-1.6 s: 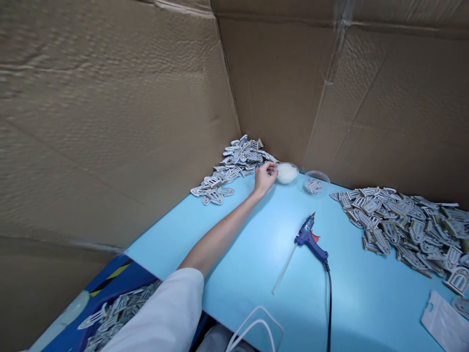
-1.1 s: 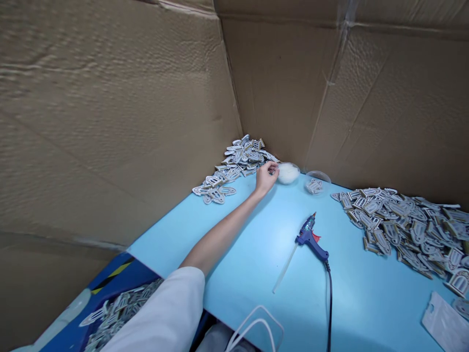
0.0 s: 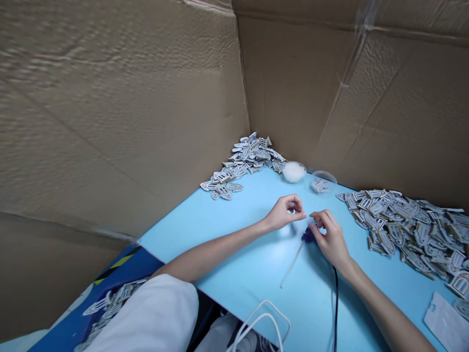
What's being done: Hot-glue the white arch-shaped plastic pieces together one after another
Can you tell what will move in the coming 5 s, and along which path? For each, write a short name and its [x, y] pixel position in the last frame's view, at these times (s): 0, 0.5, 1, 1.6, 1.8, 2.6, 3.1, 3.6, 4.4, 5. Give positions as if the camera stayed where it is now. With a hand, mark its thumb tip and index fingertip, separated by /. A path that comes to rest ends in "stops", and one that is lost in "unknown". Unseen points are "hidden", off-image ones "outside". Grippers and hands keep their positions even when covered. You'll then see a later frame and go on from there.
blue hot glue gun: [309, 235] [309, 235] [309, 235] [309, 235] [309, 235] [309, 235] [309, 235] [309, 235] [320, 219] [302, 224]
white arch-shaped plastic piece: [224, 193] [224, 193] [244, 201] [270, 211] [269, 220] [288, 230] stops
small translucent plastic sheet: [308, 217] [300, 225] [304, 219] [288, 222] [289, 223] [289, 228] [288, 228] hidden hidden hidden
left hand: [311, 217]/[298, 210] [269, 201]/[276, 192] [246, 195]/[254, 192] [274, 215]/[277, 208] [275, 206]/[276, 203] [286, 245]/[291, 224] [288, 244]/[291, 224] [287, 245]/[290, 225] [288, 236]/[290, 224] [291, 239]/[289, 226]
right hand: [310, 224]/[307, 221] [303, 228]/[301, 229] [312, 227]/[306, 223] [293, 225]/[289, 225] [293, 226]/[289, 226] [290, 230]/[289, 230] [288, 230]/[288, 230] [289, 230]/[288, 225] [326, 234]/[323, 240] [306, 237]/[311, 248]

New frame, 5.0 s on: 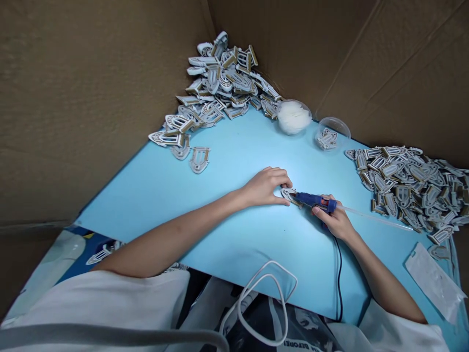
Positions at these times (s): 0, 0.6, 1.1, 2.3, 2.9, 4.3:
blue hot glue gun: [315, 202] [315, 201] [315, 201] [328, 204] [319, 203] [316, 202]
left hand: [291, 206]/[288, 191] [292, 206]/[289, 191] [293, 205]/[290, 191] [283, 198]/[301, 188] [287, 196]/[294, 191] [285, 196]/[295, 187]
right hand: [311, 206]/[314, 215] [311, 206]/[317, 215] [311, 206]/[317, 215] [323, 208]/[320, 213] [315, 207]/[319, 215] [312, 205]/[318, 214]

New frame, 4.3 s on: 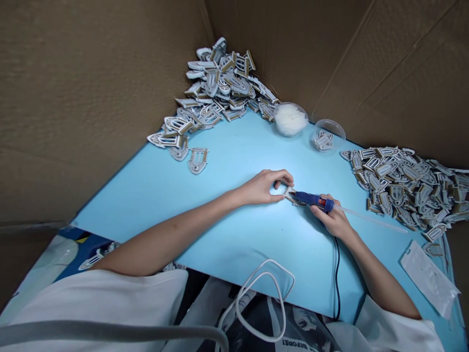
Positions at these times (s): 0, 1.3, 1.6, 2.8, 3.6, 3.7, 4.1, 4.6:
white arch-shaped plastic piece: [292, 196] [343, 163] hidden hidden hidden hidden hidden hidden
white arch-shaped plastic piece: hidden hidden hidden [271, 169] [278, 178] [281, 183] stops
left hand: [283, 196]/[292, 187] [346, 167]/[331, 156] [412, 160]/[403, 139] [267, 167]/[274, 166] [279, 195]/[279, 178] [282, 199]/[282, 182] stops
right hand: [309, 204]/[315, 213] [332, 193]/[331, 185] [336, 196]/[333, 189] [298, 121]/[293, 127] [289, 123]/[292, 122] [296, 116]/[294, 121] [284, 118]/[287, 108] [288, 115]/[291, 107]

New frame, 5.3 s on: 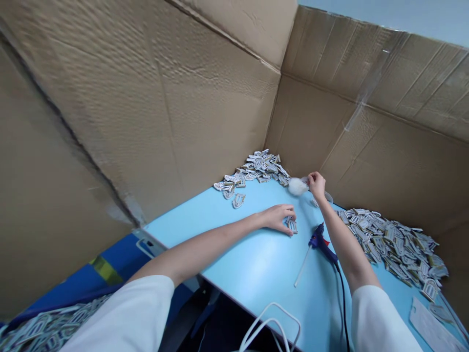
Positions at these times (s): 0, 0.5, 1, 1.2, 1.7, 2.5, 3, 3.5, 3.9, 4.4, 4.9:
blue hot glue gun: [319, 241] [319, 241] [319, 241] [319, 241] [319, 241] [319, 241] [319, 241] [319, 241] [348, 235] [326, 241] [323, 242]
white arch-shaped plastic piece: [292, 225] [292, 225] [300, 235] [302, 238] [305, 241] [304, 239] [305, 240] [305, 239] [305, 244] [303, 234] [303, 235]
small translucent plastic sheet: [305, 181] [307, 237] [310, 242] [315, 238] [314, 244] [316, 239] [305, 240] hidden hidden hidden hidden
left hand: [292, 237]/[294, 222] [292, 241]/[303, 218] [300, 251]/[308, 227] [303, 255]/[310, 230] [306, 257]/[312, 232] [301, 249]/[312, 229] [303, 250]/[312, 229] [304, 252]/[312, 227] [299, 244]/[305, 238] [301, 235]/[304, 230] [301, 236]/[304, 231]
right hand: [305, 173]/[306, 175] [312, 238]/[309, 237] [314, 245]/[311, 247] [319, 244]/[312, 240] [318, 245]/[315, 244] [319, 238]/[318, 238] [308, 239]/[305, 240] [326, 249]/[333, 242] [347, 241]/[338, 248] [324, 241]/[323, 256] [322, 241]/[319, 257]

